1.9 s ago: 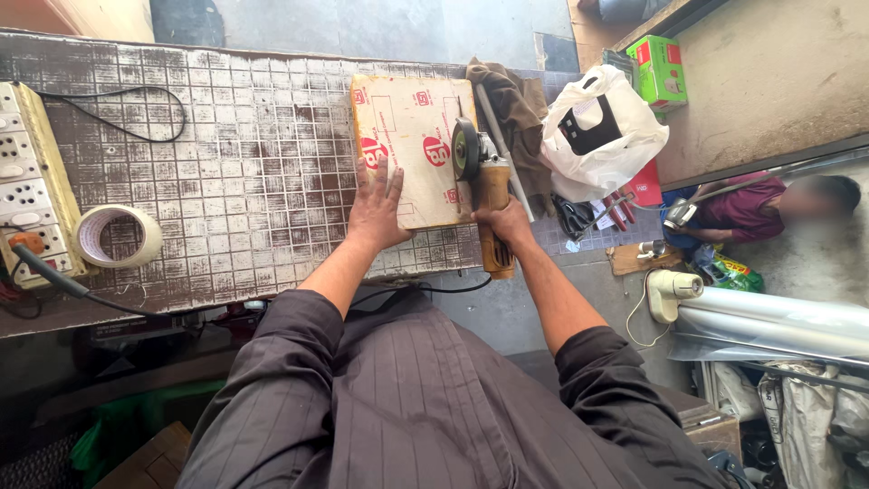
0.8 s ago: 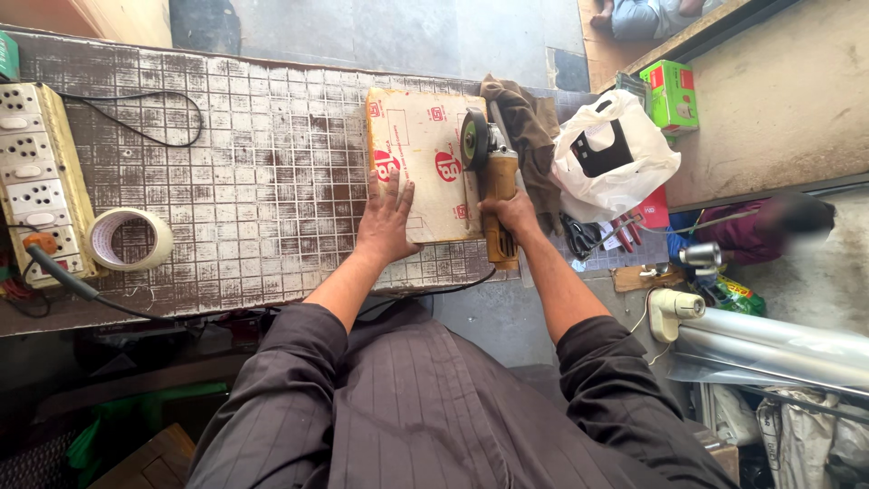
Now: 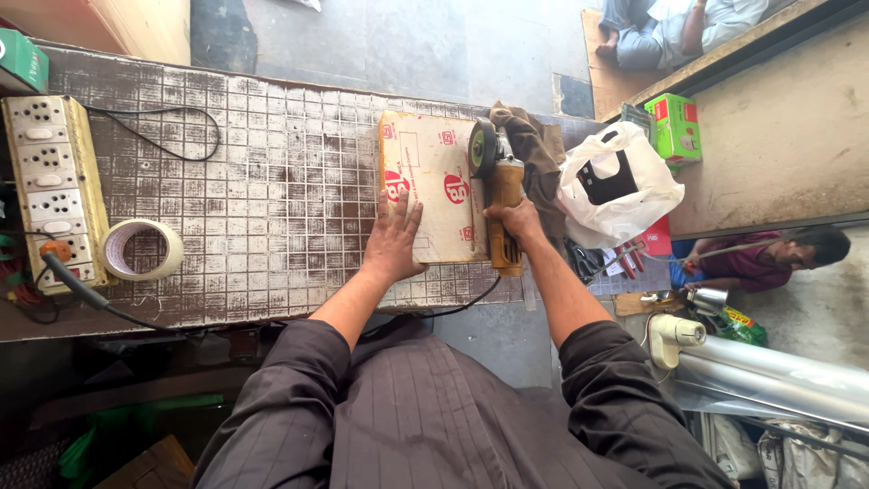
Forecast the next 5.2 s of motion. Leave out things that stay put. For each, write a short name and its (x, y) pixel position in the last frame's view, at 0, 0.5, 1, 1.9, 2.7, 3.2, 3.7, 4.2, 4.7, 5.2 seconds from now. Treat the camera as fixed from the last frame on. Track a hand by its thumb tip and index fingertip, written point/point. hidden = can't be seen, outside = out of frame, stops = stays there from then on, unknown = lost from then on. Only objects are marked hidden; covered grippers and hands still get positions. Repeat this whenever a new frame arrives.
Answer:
yellow angle grinder: (505, 187) (503, 177) (502, 169) (506, 189) (511, 219) (512, 227) (514, 237) (515, 251) (516, 263) (517, 269)
right hand: (480, 208)/(496, 192) (480, 196)/(491, 187) (478, 186)/(490, 178) (482, 209)/(493, 198) (488, 238)/(499, 227) (488, 250)/(501, 237) (490, 260)/(504, 247) (492, 274)/(506, 262) (494, 288)/(508, 275) (496, 294)/(507, 282)

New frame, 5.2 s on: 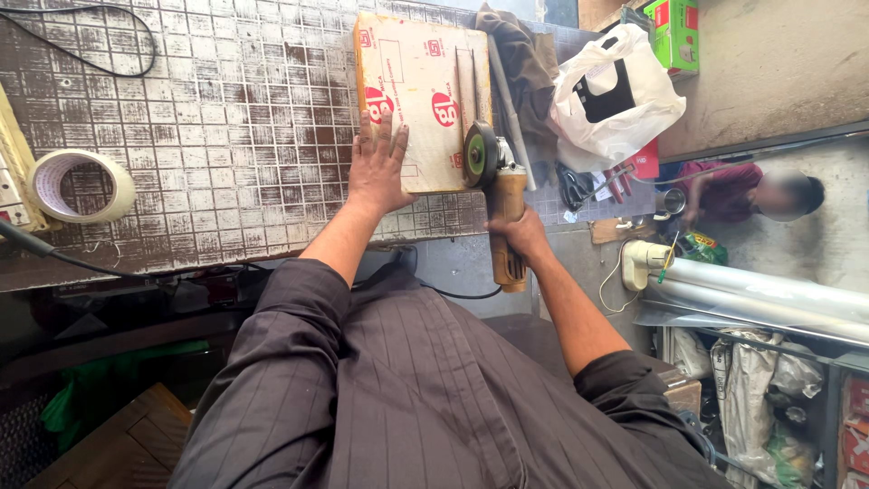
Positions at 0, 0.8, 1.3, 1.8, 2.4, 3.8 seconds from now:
yellow angle grinder: (506, 197) (503, 192) (492, 185) (477, 172) (492, 152) (496, 102)
right hand: (485, 224)/(496, 212) (481, 218)/(492, 204) (467, 204)/(482, 197) (455, 195)/(476, 182) (467, 172)/(482, 161) (466, 119)/(479, 103)

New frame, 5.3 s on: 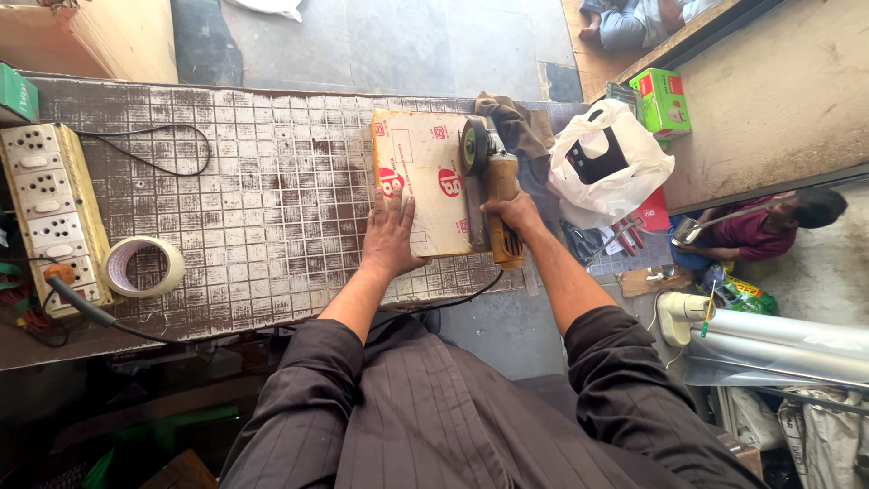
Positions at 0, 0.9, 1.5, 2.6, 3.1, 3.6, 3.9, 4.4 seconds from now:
yellow angle grinder: (500, 183) (502, 199) (506, 212) (511, 241) (515, 253) (515, 258) (513, 251) (511, 246)
right hand: (474, 204)/(490, 191) (478, 219)/(489, 209) (481, 233)/(490, 223) (488, 263)/(501, 253) (494, 278)/(506, 267) (494, 285)/(507, 267) (491, 277)/(506, 258) (488, 270)/(505, 255)

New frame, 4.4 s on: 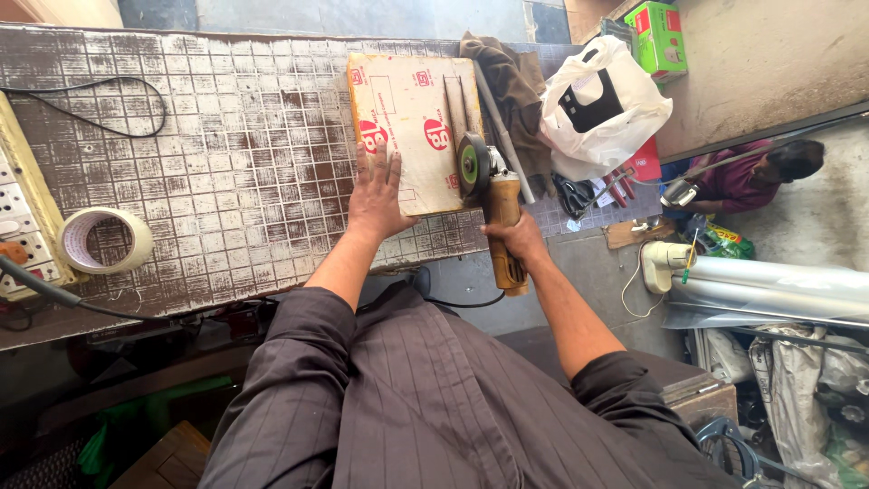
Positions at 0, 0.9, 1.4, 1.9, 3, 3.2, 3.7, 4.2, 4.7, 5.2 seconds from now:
yellow angle grinder: (501, 202) (503, 212) (500, 206) (498, 191) (495, 201) (495, 202) (492, 201) (492, 180) (491, 196) (491, 192)
left hand: (419, 223)/(394, 151) (421, 223)/(394, 152) (419, 223)/(395, 151) (418, 223)/(395, 153) (418, 223)/(396, 150) (426, 202)/(393, 152) (410, 158)/(345, 134) stops
right hand: (479, 228)/(495, 212) (481, 236)/(499, 218) (478, 229)/(493, 214) (474, 212)/(490, 198) (472, 222)/(489, 206) (471, 222)/(489, 205) (469, 220)/(489, 206) (469, 201)/(487, 190) (468, 216)/(488, 201) (468, 212)/(489, 197)

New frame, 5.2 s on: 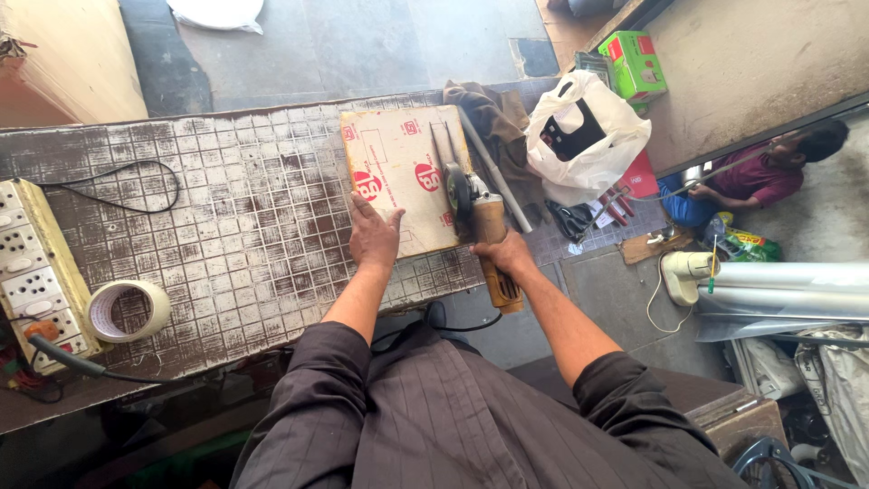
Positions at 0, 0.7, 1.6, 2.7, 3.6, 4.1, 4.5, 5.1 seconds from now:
yellow angle grinder: (487, 225) (488, 218) (486, 200) (484, 205) (484, 196) (482, 184) (483, 171) (484, 186)
right hand: (467, 247)/(487, 230) (466, 241)/(483, 225) (462, 220)/(478, 210) (462, 227)/(479, 219) (461, 217)/(478, 208) (455, 203)/(468, 199) (457, 191)/(464, 189) (459, 207)/(476, 209)

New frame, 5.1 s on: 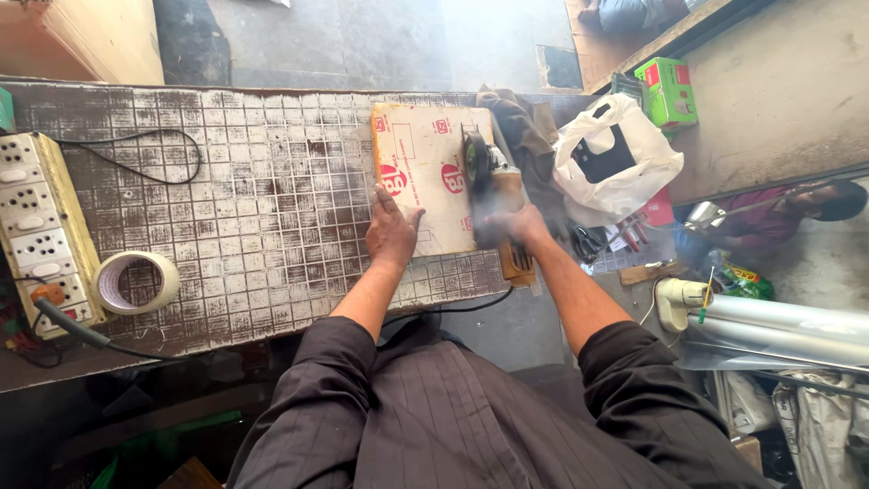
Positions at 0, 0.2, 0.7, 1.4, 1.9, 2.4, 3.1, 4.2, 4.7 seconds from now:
yellow angle grinder: (506, 197) (506, 195) (505, 188) (504, 180) (504, 176) (503, 171) (501, 164) (519, 229) (515, 230)
left hand: (428, 204)/(373, 177) (429, 206)/(373, 178) (428, 203)/(373, 178) (426, 206)/(374, 181) (427, 205)/(374, 179) (428, 204)/(374, 179) (427, 201)/(373, 176) (423, 191)/(382, 162) (422, 190)/(383, 156)
right hand: (479, 214)/(495, 218) (477, 212)/(487, 216) (477, 205)/(488, 200) (477, 197)/(491, 193) (475, 188)/(482, 186) (475, 189)/(487, 187) (472, 183)/(487, 182) (499, 252)/(513, 243) (492, 253)/(505, 246)

